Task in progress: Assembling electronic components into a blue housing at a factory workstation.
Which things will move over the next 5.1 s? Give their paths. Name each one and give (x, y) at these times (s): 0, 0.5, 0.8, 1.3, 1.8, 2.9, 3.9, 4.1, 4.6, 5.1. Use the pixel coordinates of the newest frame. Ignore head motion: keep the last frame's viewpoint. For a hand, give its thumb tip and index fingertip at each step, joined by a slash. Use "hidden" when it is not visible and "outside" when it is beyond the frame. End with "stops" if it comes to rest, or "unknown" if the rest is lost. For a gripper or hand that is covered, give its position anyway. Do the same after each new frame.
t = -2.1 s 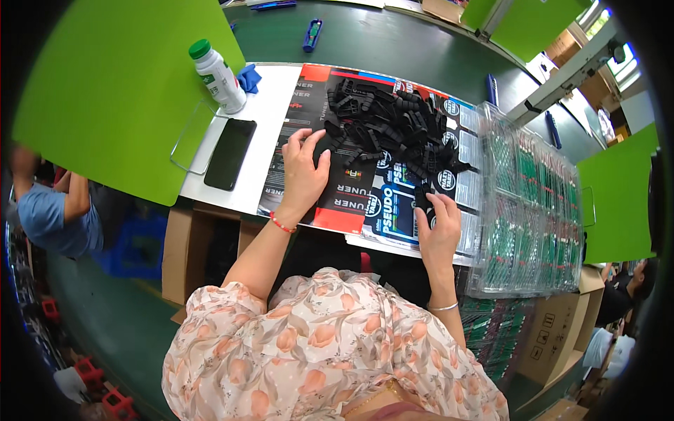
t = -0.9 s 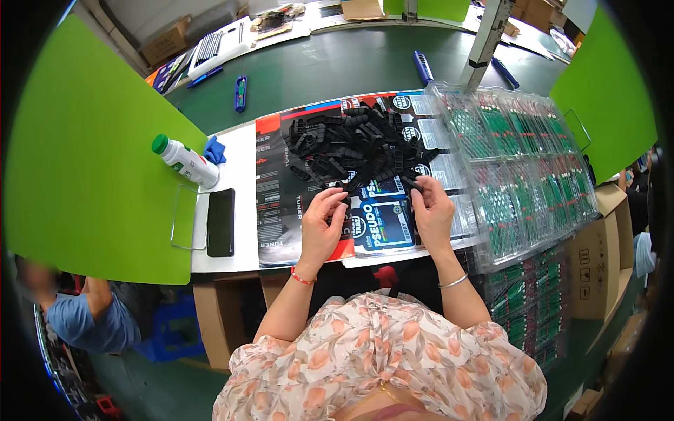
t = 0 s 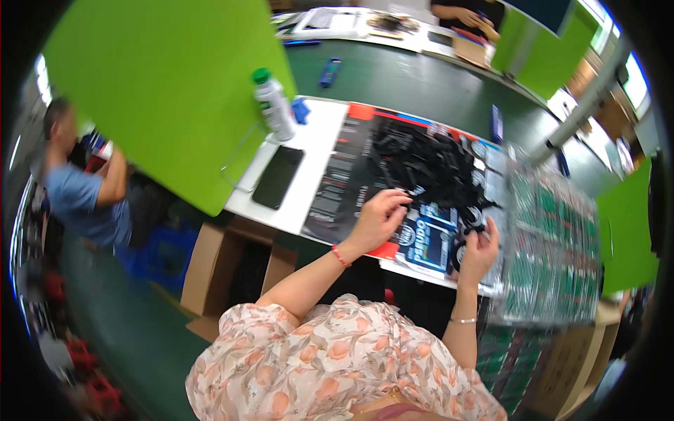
blue plastic housing: (497, 123) (497, 123) (497, 123) (497, 123) (497, 123) (479, 99) (401, 259) (403, 255) (409, 258) (397, 263)
black button strip: (476, 228) (477, 226) (473, 222) (468, 221) (469, 222) (467, 229) (448, 254) (438, 243) (441, 247) (428, 250)
left hand: (402, 210)/(409, 201) (404, 206)/(409, 197) (372, 237)/(384, 246) outside unknown
right hand: (474, 232)/(486, 218) (480, 225)/(484, 213) (476, 225)/(479, 214) (468, 226)/(472, 216) (469, 229)/(472, 219) (467, 232)/(469, 222) (456, 247)/(456, 235) (438, 249)/(446, 230) (438, 251)/(447, 232) (422, 257)/(432, 239)

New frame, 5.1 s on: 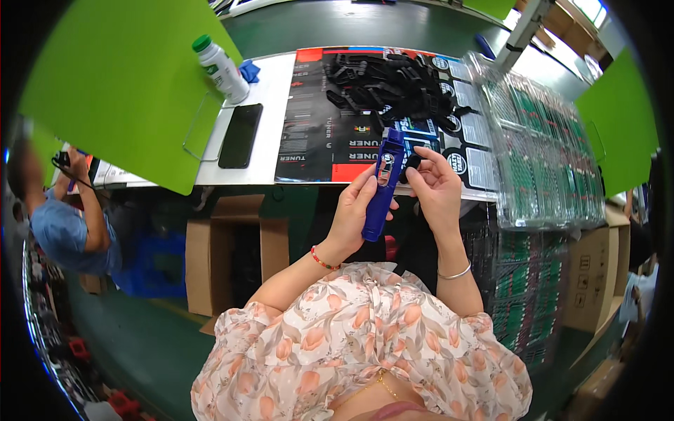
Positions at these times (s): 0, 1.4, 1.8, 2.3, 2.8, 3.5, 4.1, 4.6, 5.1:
blue plastic housing: (384, 184) (395, 192) (408, 187) (401, 175) (392, 168) (410, 149) stops
black button strip: (413, 162) (401, 177) (419, 170) (406, 160) (397, 155) (415, 136) stops
green circuit board with wires: hidden hidden hidden hidden hidden (484, 112) (427, 143) (422, 148) (420, 149)
left hand: (373, 177)/(385, 165) (392, 194)/(393, 168) (406, 188)/(407, 166) (397, 166)/(407, 156) (388, 159)/(399, 154) (400, 138)/(409, 130) (400, 133)/(408, 119) (402, 138)/(408, 120) (401, 140)/(411, 126)
right hand: (409, 171)/(414, 150) (401, 184)/(422, 146) (422, 179)/(443, 137) (458, 160)/(460, 149) (521, 110)/(526, 107) (486, 112)/(494, 95) (434, 144)/(438, 138) (428, 150)/(431, 139) (432, 142)/(433, 121)

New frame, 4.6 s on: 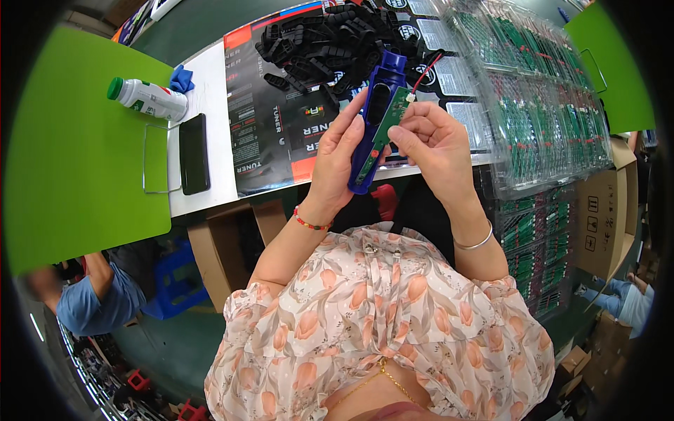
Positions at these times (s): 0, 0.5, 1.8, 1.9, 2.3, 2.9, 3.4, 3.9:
green circuit board with wires: (385, 129) (385, 134) (386, 135) (386, 135) (385, 136) (386, 137) (389, 120) (381, 115)
left hand: (360, 119)/(364, 90) (359, 121)/(370, 97) (360, 118)/(372, 95) (360, 119)/(372, 96) (359, 120)/(372, 97) (363, 121)/(375, 100) (382, 129)/(375, 93) (376, 131)/(370, 97)
right hand: (394, 131)/(396, 115) (397, 122)/(394, 91) (403, 108)/(399, 90) (402, 108)/(397, 90) (403, 106)/(397, 93) (402, 111)/(399, 97) (396, 108)/(400, 83) (394, 101)/(395, 78)

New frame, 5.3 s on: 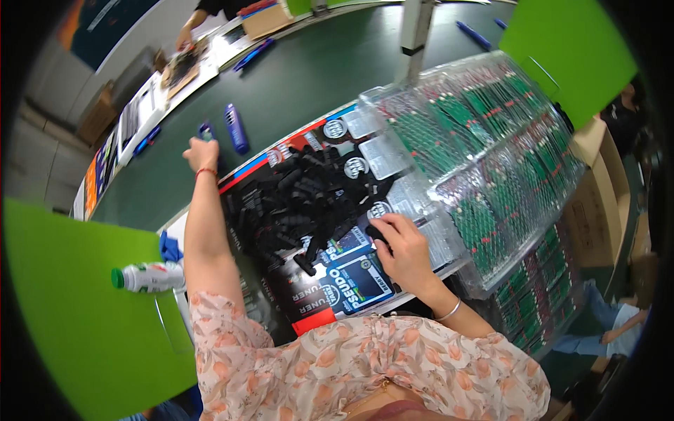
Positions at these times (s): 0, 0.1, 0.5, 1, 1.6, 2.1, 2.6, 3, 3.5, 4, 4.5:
blue plastic housing: (206, 134) (201, 134) (198, 177) stops
blue plastic housing: (236, 128) (236, 128) (233, 113) (347, 289) (391, 305) (414, 320) (395, 318) (383, 322) (389, 321) (377, 311) (360, 298)
black button strip: (375, 233) (372, 232) (385, 238) (365, 246) (363, 266) (370, 279) (373, 277) (368, 274) (374, 274) (367, 265) (358, 254)
green circuit board with wires: (206, 133) (205, 139) (199, 175) stops
left hand: (204, 142)/(194, 138) (206, 134)/(191, 126) (233, 121)/(223, 110) (317, 252)/(327, 225) (352, 277)/(344, 252) (345, 287)/(341, 267) (358, 287)/(356, 267) (358, 290)/(354, 269) (364, 291)/(356, 265) (349, 278)/(364, 259) (343, 274)/(350, 246)
right hand: (379, 241)/(374, 224) (379, 242)/(370, 224) (380, 239)/(378, 226) (364, 253)/(365, 232) (366, 275)/(371, 264) (368, 286)/(392, 243) (374, 284)/(389, 233) (368, 284)/(373, 243) (379, 275)/(386, 236) (534, 147)/(532, 144) (498, 209)/(508, 171)

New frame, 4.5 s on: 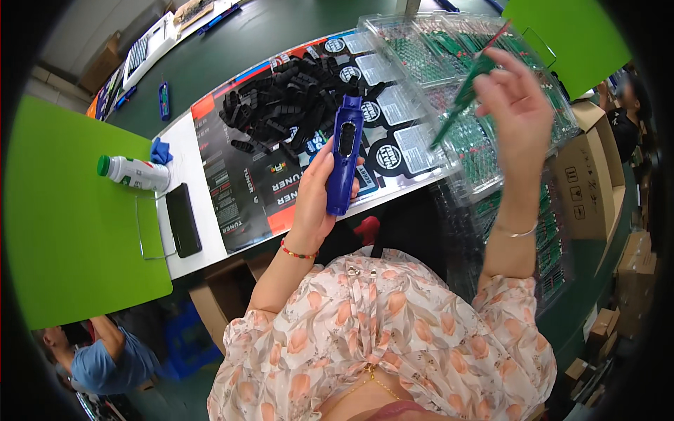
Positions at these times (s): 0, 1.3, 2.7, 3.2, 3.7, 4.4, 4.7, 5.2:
blue plastic housing: (344, 155) (327, 157) (312, 156) (312, 156) (316, 157) (227, 59) (227, 35) (235, 34)
green circuit board with wires: (468, 93) (336, 163) (327, 161) (320, 160) (316, 158) (227, 52) (228, 31) (235, 33)
left hand: (329, 154)/(340, 135) (323, 156)/(334, 137) (311, 155)/(322, 136) (313, 157)/(324, 138) (323, 162)/(326, 139) (239, 76)/(235, 65) (227, 49)/(225, 44) (233, 52)/(222, 51)
right hand: (480, 79)/(486, 50) (360, 141)/(363, 127) (351, 138)/(349, 122) (344, 141)/(341, 126) (340, 143)/(343, 118) (368, 120)/(370, 100) (381, 108)/(376, 87) (369, 134)/(371, 120)

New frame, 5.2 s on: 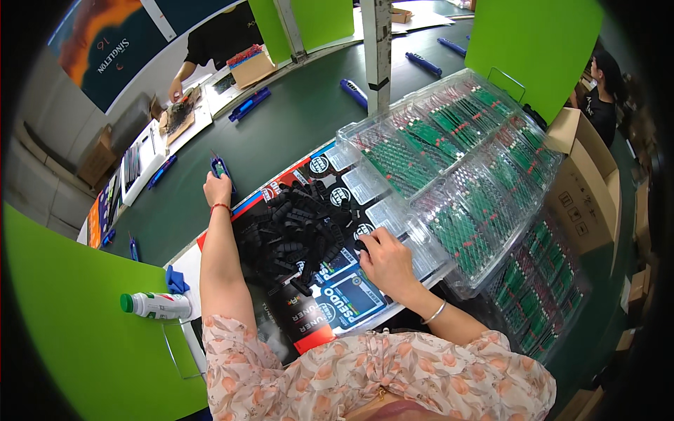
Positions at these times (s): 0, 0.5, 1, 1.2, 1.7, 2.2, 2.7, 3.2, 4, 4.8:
blue plastic housing: (220, 169) (222, 210) stops
green circuit board with wires: (219, 168) (221, 209) stops
bunch of green circuit boards: hidden hidden (551, 185) (551, 185) (531, 142) (533, 131) (529, 139) (529, 138) (389, 159) (393, 166)
bunch of green circuit boards: hidden hidden (468, 120) (468, 120) (468, 120) (468, 120) (468, 120) (468, 120) (468, 120) (471, 106)
left hand: (222, 174)/(211, 172) (228, 200)/(223, 188) (262, 232)/(262, 220) (259, 234)/(259, 222) (262, 233)/(263, 223) (260, 235)/(262, 225) (259, 235)/(259, 227) (260, 236)/(260, 226) (263, 235)/(265, 226) (260, 240)/(262, 232)
right hand: (366, 253)/(365, 240) (365, 250)/(361, 233) (366, 250)/(367, 229) (408, 240)/(408, 232) (519, 166)/(528, 160) (535, 144)/(540, 139) (527, 150)/(537, 143) (533, 149)/(538, 142) (394, 162)/(402, 162) (473, 116)/(479, 109)

